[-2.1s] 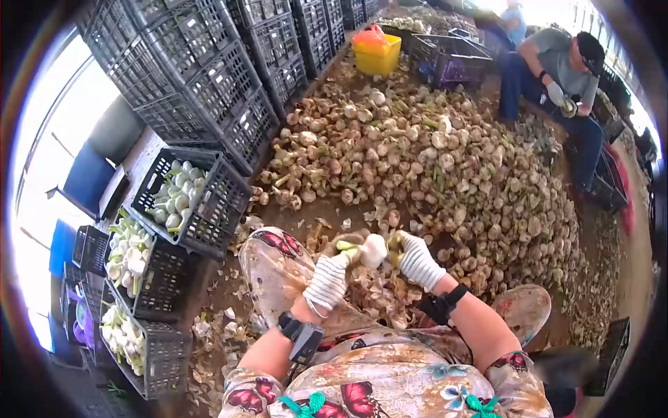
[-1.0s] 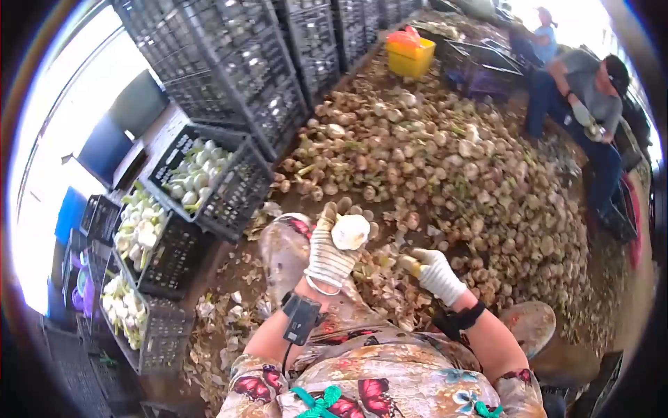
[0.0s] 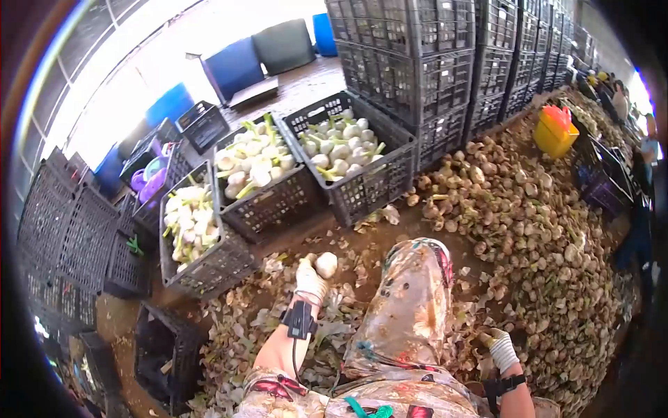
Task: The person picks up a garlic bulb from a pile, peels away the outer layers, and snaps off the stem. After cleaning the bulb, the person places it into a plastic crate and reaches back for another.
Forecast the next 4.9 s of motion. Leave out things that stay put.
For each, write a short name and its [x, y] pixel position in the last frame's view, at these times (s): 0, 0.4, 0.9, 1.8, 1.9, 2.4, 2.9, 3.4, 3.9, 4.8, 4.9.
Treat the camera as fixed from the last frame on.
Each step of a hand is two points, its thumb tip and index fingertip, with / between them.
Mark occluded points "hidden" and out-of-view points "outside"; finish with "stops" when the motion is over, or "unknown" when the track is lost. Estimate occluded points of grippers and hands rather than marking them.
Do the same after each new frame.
garlic bulb: hidden hidden [546, 324] [542, 297] [532, 297] [520, 327] [519, 320] [518, 326] [518, 317] [514, 332] [511, 332]
left hand: [305, 249]/[314, 247] [351, 164]/[361, 162] [460, 221]/[457, 210] [538, 302]/[536, 282] [532, 308]/[534, 286] [524, 318]/[528, 316] [524, 331]/[527, 307] [514, 304]/[519, 313] [519, 314]/[520, 298] [522, 338]/[524, 324] [521, 333]/[525, 322]
right hand: [481, 334]/[481, 331] [490, 338]/[491, 338] [527, 334]/[537, 325] [556, 302]/[544, 294] [545, 305]/[534, 298] [536, 325]/[527, 319] [531, 327]/[527, 319] [530, 333]/[528, 324] [526, 329]/[524, 321] [531, 322]/[536, 315] [529, 321]/[533, 312]

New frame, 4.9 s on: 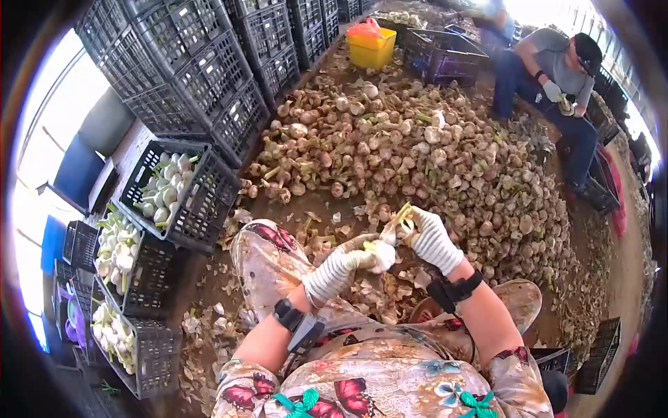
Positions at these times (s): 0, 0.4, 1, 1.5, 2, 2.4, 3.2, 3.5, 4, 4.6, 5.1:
garlic bulb: [380, 255] [360, 233] [369, 241] [364, 233] [362, 234] [340, 230] [257, 233] [175, 287] hidden hidden hidden
left hand: [376, 255]/[386, 237] [357, 240]/[359, 218] [374, 251]/[368, 226] [353, 232]/[357, 218] [353, 232]/[359, 221] [323, 221]/[333, 210] [237, 227]/[244, 219] [156, 286]/[158, 281] [173, 254]/[174, 247] [345, 211]/[346, 212] [387, 242]/[376, 214]
right hand: [400, 229]/[398, 219] [402, 235]/[400, 219] [388, 243]/[389, 236] [386, 239]/[387, 234] [374, 242]/[382, 236] [384, 250]/[389, 242] [374, 250]/[378, 249] [399, 249]/[399, 243] [408, 237]/[415, 233] [440, 250]/[439, 239] [405, 203]/[396, 208]

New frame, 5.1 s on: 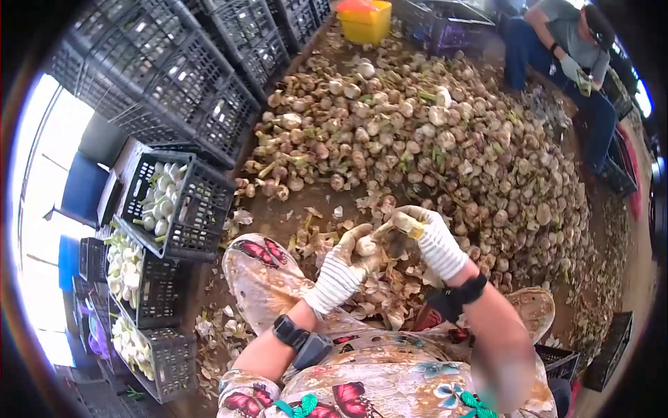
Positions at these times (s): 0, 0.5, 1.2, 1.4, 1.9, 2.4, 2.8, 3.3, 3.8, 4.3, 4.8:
garlic bulb: [368, 246] [356, 273] [343, 270] [337, 261] [331, 261] [347, 277] [350, 273] [346, 263] [271, 255] [126, 345] hidden
left hand: [379, 260]/[367, 226] [354, 275]/[365, 255] [317, 262]/[350, 257] [302, 266]/[345, 246] [332, 276]/[324, 241] [355, 292]/[345, 258] [356, 292]/[352, 254] [335, 268]/[339, 244] [245, 253]/[261, 242] [127, 351]/[131, 336] [196, 257]/[200, 242]
right hand: [398, 217]/[390, 219] [371, 267]/[368, 267] [367, 266]/[361, 257] [364, 273]/[360, 262] [372, 264]/[367, 257] [370, 265]/[367, 253] [372, 270]/[372, 263] [369, 270]/[371, 264] [387, 258]/[391, 260] [374, 261]/[371, 256] [454, 218]/[460, 221]

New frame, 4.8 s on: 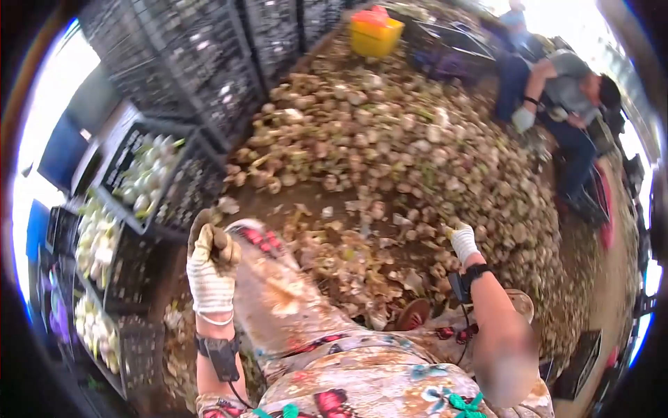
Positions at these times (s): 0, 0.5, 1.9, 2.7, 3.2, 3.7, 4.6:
garlic bulb: hidden hidden [365, 253] [370, 264] [362, 255] [360, 254] [354, 242]
left hand: [201, 229]/[207, 213] [353, 215]/[352, 213] [371, 259]/[364, 233] [369, 285]/[376, 242] [363, 267]/[362, 229] [361, 271]/[359, 228] [357, 250]/[349, 226]
right hand: [441, 227]/[445, 230] [431, 253]/[435, 240] [386, 256]/[381, 245] [406, 226]/[398, 223] [392, 251]/[385, 236] [383, 250]/[378, 238] [374, 254]/[375, 250]

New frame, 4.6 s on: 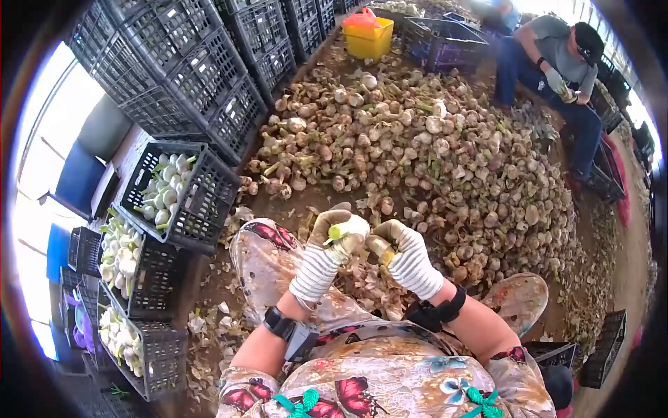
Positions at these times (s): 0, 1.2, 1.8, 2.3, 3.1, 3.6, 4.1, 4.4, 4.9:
garlic bulb: [353, 230] [268, 241] hidden hidden hidden hidden hidden hidden hidden
garlic bulb: hidden hidden hidden [423, 224] [375, 248] [378, 248] [365, 236] [372, 260] [352, 230]
left hand: [354, 236]/[348, 215] [244, 226]/[258, 220] [195, 192]/[206, 187] [362, 214]/[352, 197] [382, 249]/[378, 232] [391, 258]/[379, 225] [380, 252]/[354, 210] [373, 277]/[377, 232] [335, 225]/[340, 216]
right hand: [373, 239]/[374, 236] [336, 282]/[339, 276] [450, 232]/[456, 224] [437, 216]/[437, 212] [393, 234]/[384, 233] [395, 249]/[387, 240] [395, 244]/[385, 227] [406, 226]/[394, 218] [389, 239]/[382, 229]

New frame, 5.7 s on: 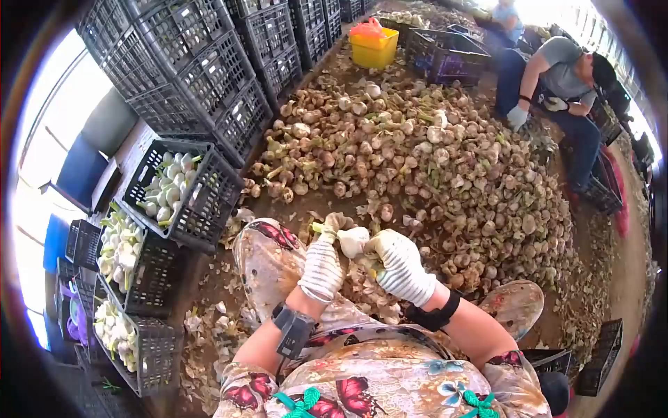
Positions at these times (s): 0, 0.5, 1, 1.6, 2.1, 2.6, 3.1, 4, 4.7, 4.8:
garlic bulb: [353, 241] [331, 232] [240, 200] hidden hidden hidden hidden hidden hidden hidden
garlic bulb: hidden hidden hidden hidden hidden [401, 208] [369, 234] [357, 234] [361, 231] [363, 218]
left hand: [330, 219]/[342, 221] [304, 200]/[318, 198] [212, 201]/[227, 191] [319, 210]/[321, 190] [349, 206]/[349, 198] [390, 226]/[378, 198] [364, 229]/[368, 218] [363, 240]/[354, 216] [340, 212]/[373, 222] [346, 221]/[363, 214]
right hand: [366, 256]/[371, 249] [375, 250]/[379, 239] [396, 242]/[397, 235] [466, 221]/[471, 212] [458, 239]/[458, 228] [418, 201]/[409, 202] [384, 224]/[379, 226] [377, 241]/[371, 234] [386, 234]/[383, 222] [384, 231]/[382, 222]

